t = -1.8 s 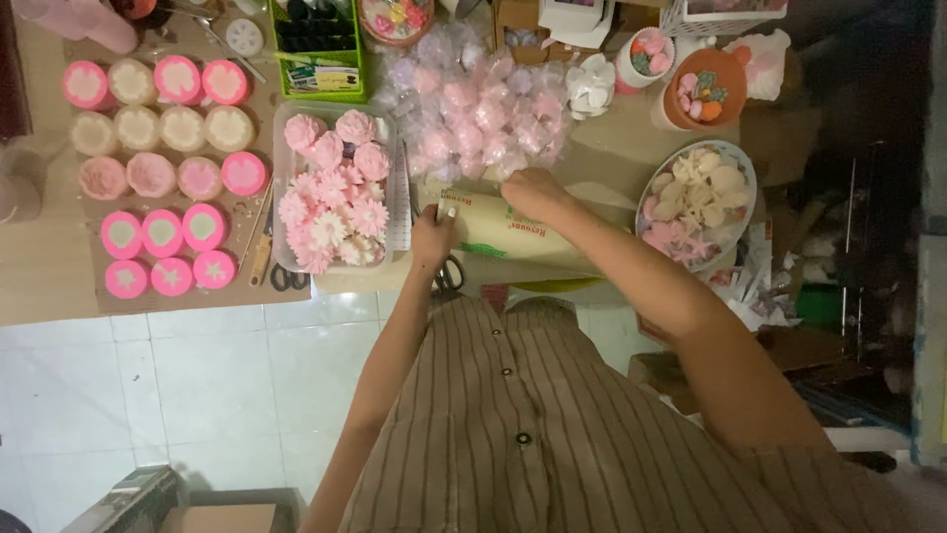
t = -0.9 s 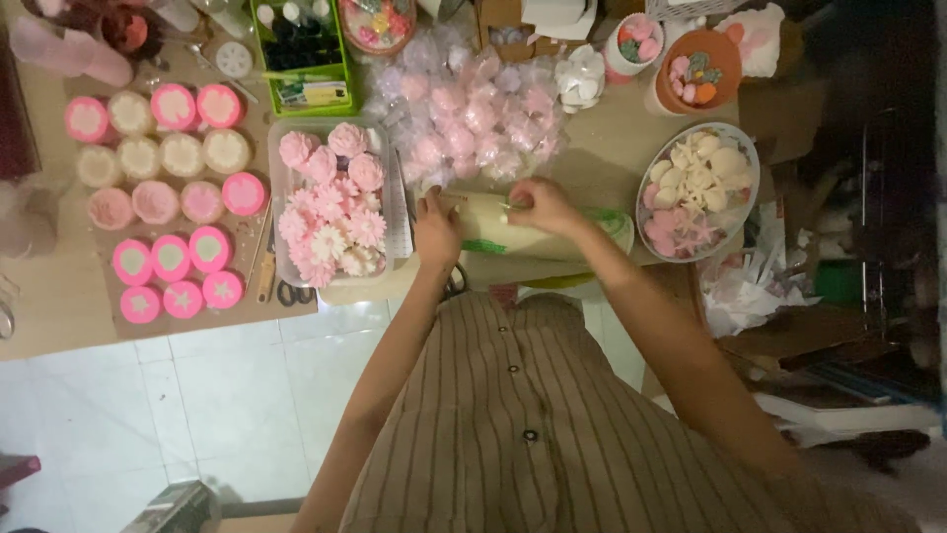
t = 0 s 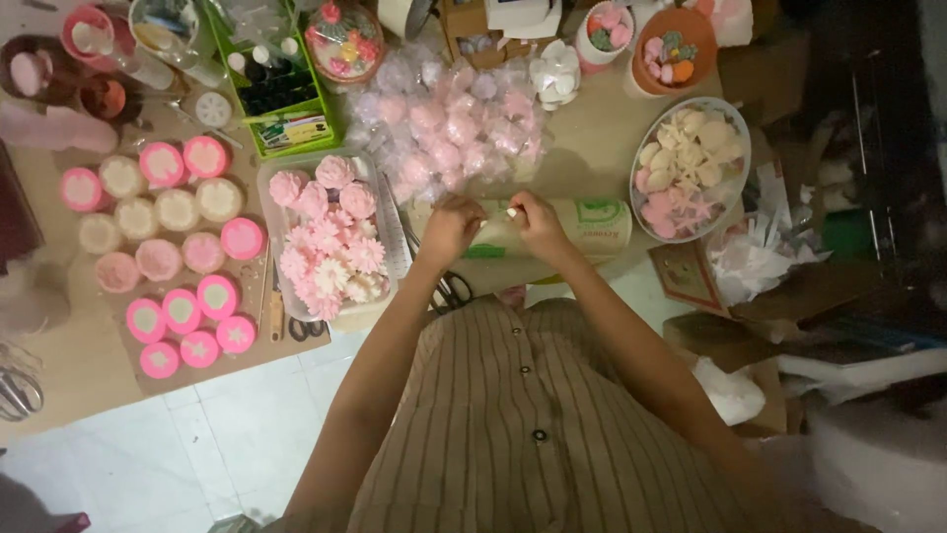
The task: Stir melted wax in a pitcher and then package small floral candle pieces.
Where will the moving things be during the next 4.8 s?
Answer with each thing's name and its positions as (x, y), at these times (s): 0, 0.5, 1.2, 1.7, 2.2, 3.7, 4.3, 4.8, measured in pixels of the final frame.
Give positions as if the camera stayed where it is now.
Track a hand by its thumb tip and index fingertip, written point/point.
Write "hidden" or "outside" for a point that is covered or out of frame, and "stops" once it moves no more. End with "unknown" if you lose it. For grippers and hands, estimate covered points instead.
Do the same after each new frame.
roll of cling film with green print: (521, 230) (509, 223) (516, 205) (528, 228) (530, 237) (522, 242) (514, 245) (513, 247)
plastic-wrapped lilac flower candle: hidden hidden hidden hidden hidden (425, 186) (421, 180) (430, 110)
left hand: (477, 223)/(482, 217) (435, 214)/(438, 211) (436, 232)/(453, 227) (479, 201)/(488, 198) (471, 196)/(485, 196) (463, 268)/(469, 256) (457, 268)/(470, 254) (453, 269)/(465, 256)
right hand: (517, 210)/(514, 207) (511, 213)/(510, 208) (592, 201)/(619, 186) (625, 205)/(616, 216) (622, 213)/(624, 208) (466, 170)/(464, 158) (420, 201)/(436, 170) (424, 126)/(453, 125)

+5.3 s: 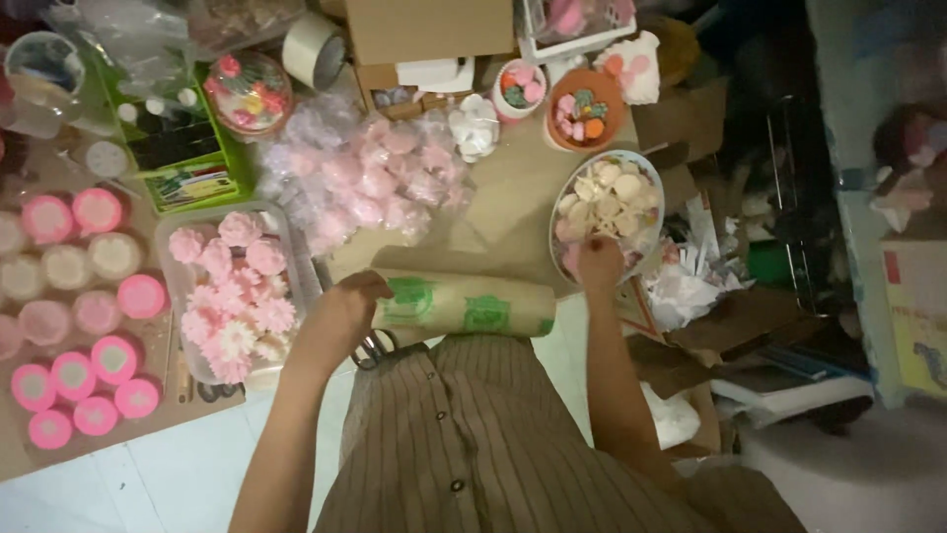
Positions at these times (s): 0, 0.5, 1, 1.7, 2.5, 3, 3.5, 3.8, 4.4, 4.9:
white starfish candle: hidden hidden hidden (633, 212) (422, 253) (414, 270) (417, 276) (416, 275) (421, 263) (410, 259)
left hand: (369, 307)/(388, 295) (371, 294)/(394, 286) (374, 283)/(401, 274) (374, 302)/(393, 293) (398, 277)/(410, 273) (389, 265)/(406, 260) (384, 253)/(407, 252) (413, 265)/(409, 253) (410, 270)/(414, 257) (403, 264)/(403, 254)
right hand: (571, 229)/(580, 233) (590, 249)/(593, 255) (592, 245)/(592, 249) (630, 209)/(644, 214) (434, 248)/(425, 240) (430, 260)/(411, 259) (426, 283)/(410, 263) (422, 287)/(404, 258) (428, 274)/(422, 256) (398, 317)/(408, 306)

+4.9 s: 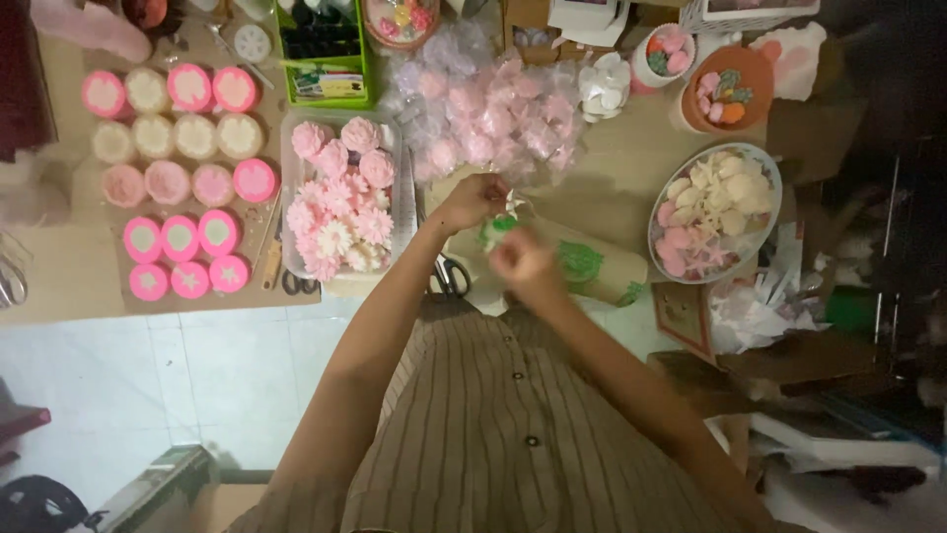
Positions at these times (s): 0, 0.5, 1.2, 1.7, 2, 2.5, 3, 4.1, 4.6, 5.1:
large black-handled scissors: (445, 268) (441, 281) (534, 285) (549, 274) (564, 255) (556, 242) (540, 236) (610, 196) (736, 245) (736, 245)
white starfish candle: (512, 204) (503, 212) (502, 203) (499, 192) (499, 193) (497, 189) (495, 185) (546, 168) (576, 180) (573, 222)
left hand: (504, 207)/(506, 198) (495, 214)/(499, 203) (497, 201)/(500, 192) (495, 193)/(496, 182) (492, 192)/(496, 183) (494, 188)/(495, 179) (493, 188)/(492, 178) (529, 168)/(529, 161) (560, 180)/(559, 169) (553, 213)/(562, 200)
right hand: (492, 255)/(504, 246) (443, 301)/(452, 291) (558, 293)/(514, 322) (548, 289)/(540, 303) (577, 286)/(596, 257) (582, 266)/(585, 236) (552, 255)/(556, 232) (572, 215)/(593, 221) (593, 222)/(601, 192) (582, 219)/(591, 218)

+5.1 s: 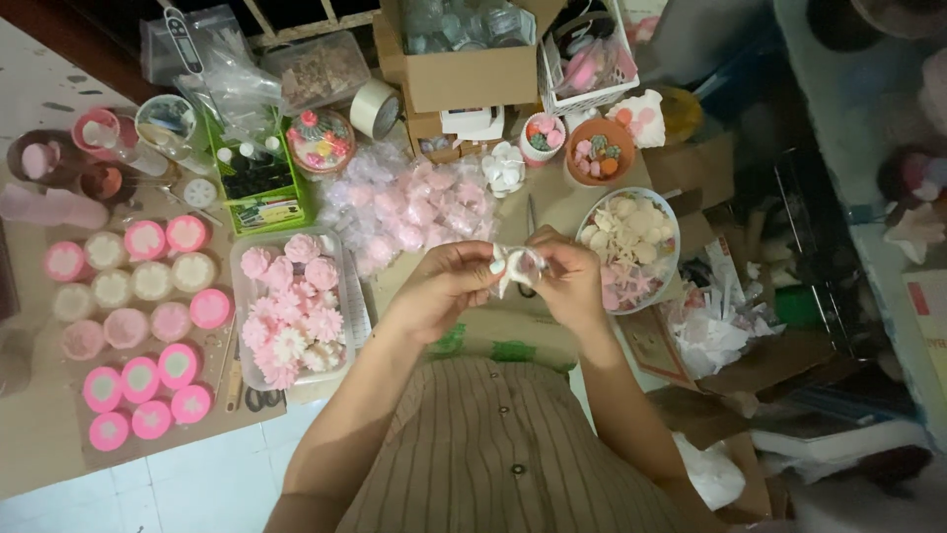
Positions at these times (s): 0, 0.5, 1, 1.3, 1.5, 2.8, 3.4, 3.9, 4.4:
white starfish candle: (512, 269) (518, 313) (519, 291) (515, 291) (511, 295) (534, 303) (540, 316) (541, 318) (530, 310)
left hand: (492, 265)/(497, 254) (507, 307)/(516, 296) (507, 299)/(512, 285) (504, 297)/(506, 281) (501, 301)/(504, 287) (525, 307)/(520, 284) (533, 320)/(520, 288) (535, 328)/(554, 292) (530, 328)/(537, 306)
right hand: (519, 266)/(525, 263) (530, 294)/(559, 282) (570, 287)/(569, 267) (540, 302)/(540, 292) (548, 302)/(552, 299) (557, 303)/(549, 286) (570, 318)/(566, 305) (558, 309)/(545, 297) (551, 306)/(540, 297)

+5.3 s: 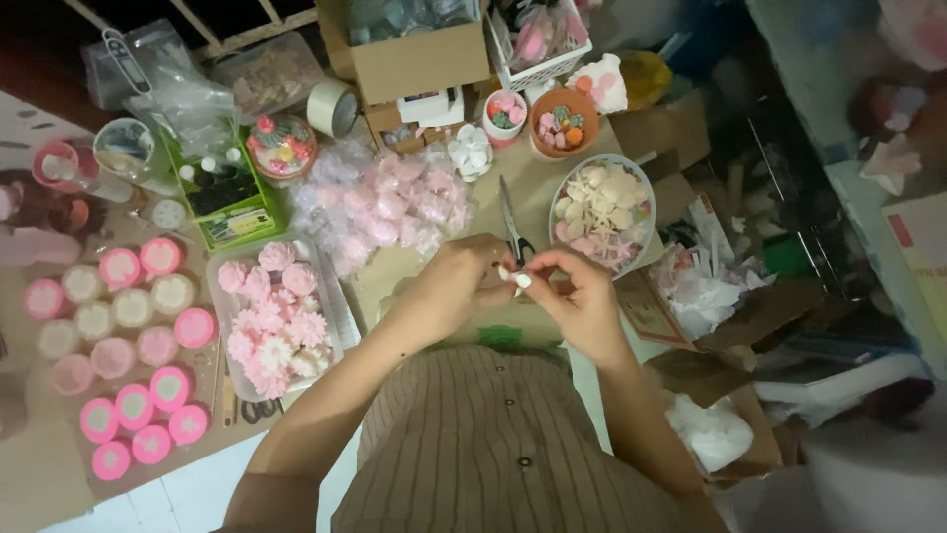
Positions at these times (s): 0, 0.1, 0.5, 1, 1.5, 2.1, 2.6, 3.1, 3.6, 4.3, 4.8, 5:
roll of cling film with green print: (485, 327) (485, 327) (485, 327) (485, 327) (485, 327) (485, 327) (485, 327) (485, 327) (485, 327) (485, 327) (485, 327) (519, 267)
white starfish candle: (515, 278) (521, 275) (528, 264) (524, 274) (524, 284) (524, 285) (529, 291) (518, 283) (534, 309) hidden hidden hidden
left hand: (509, 291)/(507, 269) (515, 291)/(513, 270) (521, 275)/(522, 252) (518, 286)/(524, 264) (516, 294)/(524, 270) (520, 297)/(526, 279) (525, 304)/(533, 282) (514, 291)/(524, 264) (540, 321)/(556, 310) (535, 252)/(533, 240) (376, 309)/(372, 303) (393, 327)/(378, 309)
right hand: (525, 283)/(526, 272) (532, 281)/(532, 271) (547, 285)/(547, 271) (541, 280)/(551, 256) (543, 285)/(544, 260) (575, 263)/(560, 260) (554, 278)/(549, 269) (524, 284)/(504, 279) (527, 303)/(513, 305) (624, 251)/(624, 245) (644, 219)/(651, 219) (646, 224)/(650, 221)

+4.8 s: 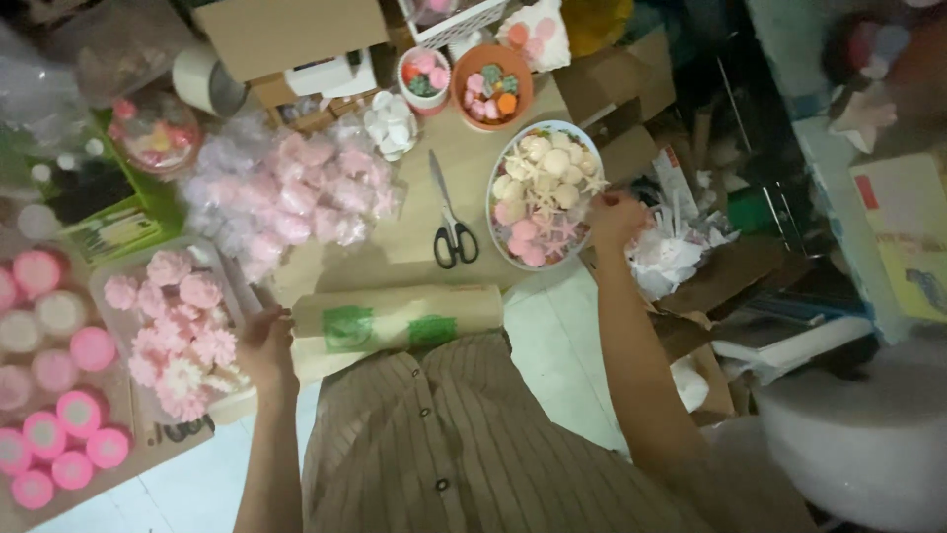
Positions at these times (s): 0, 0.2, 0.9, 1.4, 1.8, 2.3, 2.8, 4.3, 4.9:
roll of cling film with green print: (397, 320) (406, 317) (424, 302) (419, 304) (419, 314) (425, 323) (422, 318) (402, 318) (410, 298)
left hand: (285, 321)/(281, 313) (313, 334)/(293, 315) (375, 314)/(355, 279) (376, 292)/(378, 283) (378, 295)/(381, 288) (380, 300)/(385, 288) (389, 295)/(391, 284) (370, 282)/(369, 275) (370, 263)/(373, 256)
right hand: (598, 196)/(606, 195) (597, 206)/(602, 201) (499, 274)/(511, 258) (494, 278)/(510, 263) (435, 292)/(429, 273) (415, 290)/(415, 285) (413, 276)/(413, 272) (414, 284)/(409, 275) (566, 190)/(578, 181)

